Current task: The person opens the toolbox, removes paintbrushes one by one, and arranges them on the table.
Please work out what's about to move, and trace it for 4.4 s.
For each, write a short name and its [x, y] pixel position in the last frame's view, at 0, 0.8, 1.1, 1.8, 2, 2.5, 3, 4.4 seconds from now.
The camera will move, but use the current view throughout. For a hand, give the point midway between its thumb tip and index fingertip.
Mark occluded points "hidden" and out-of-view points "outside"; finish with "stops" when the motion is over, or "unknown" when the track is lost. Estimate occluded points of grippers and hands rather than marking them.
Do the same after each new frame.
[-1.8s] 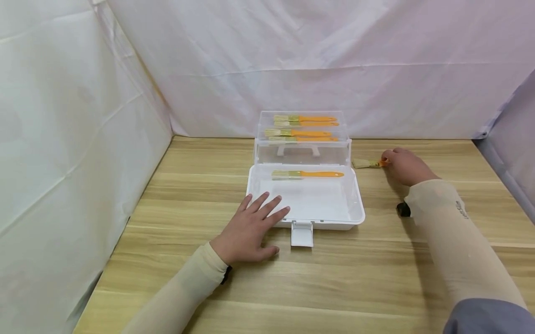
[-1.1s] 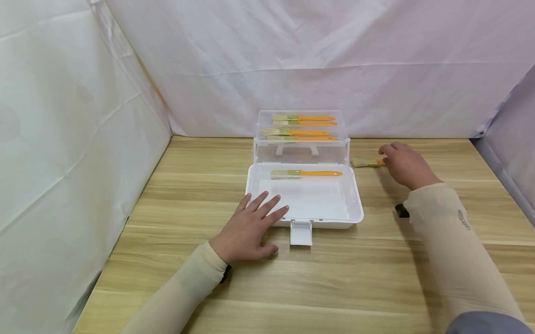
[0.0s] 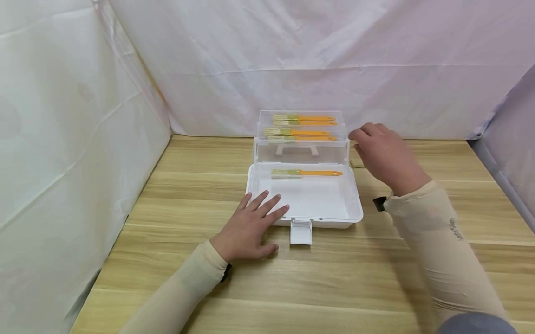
orange-handled paintbrush: [306, 173] [306, 173] [306, 173] [306, 170] [306, 170] [307, 168] [309, 162] [311, 159]
right hand: [357, 143] [320, 154] [314, 161] [313, 167] [311, 169] [313, 172] [313, 165] [319, 159]

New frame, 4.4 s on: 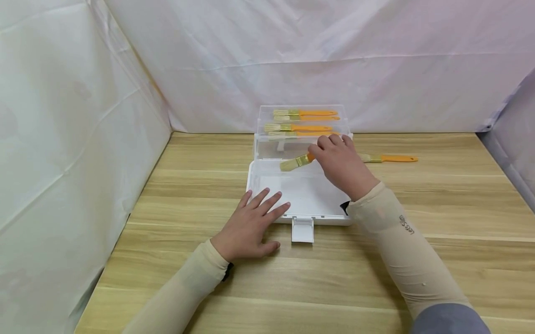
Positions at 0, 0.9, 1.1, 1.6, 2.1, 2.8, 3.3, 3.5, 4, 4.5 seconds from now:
orange-handled paintbrush: [313, 156] [353, 146] [361, 146] [383, 154] [389, 164] [389, 171] stops
right hand: [320, 156] [361, 146] [372, 147] [392, 156] [397, 165] [395, 174] [395, 175] [395, 174] [395, 161] [371, 129]

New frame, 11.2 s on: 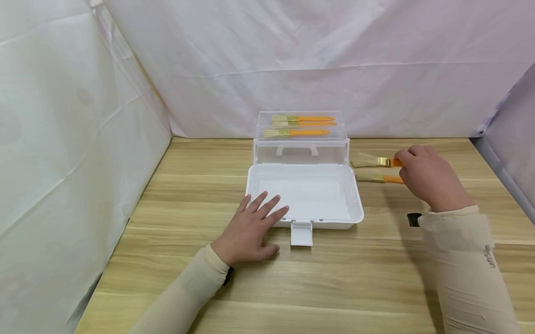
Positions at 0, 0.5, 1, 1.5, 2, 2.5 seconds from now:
orange-handled paintbrush: [395, 162] [392, 182] [393, 192] stops
right hand: [404, 166] [398, 186] [398, 194] [399, 197] [400, 185] [371, 153]

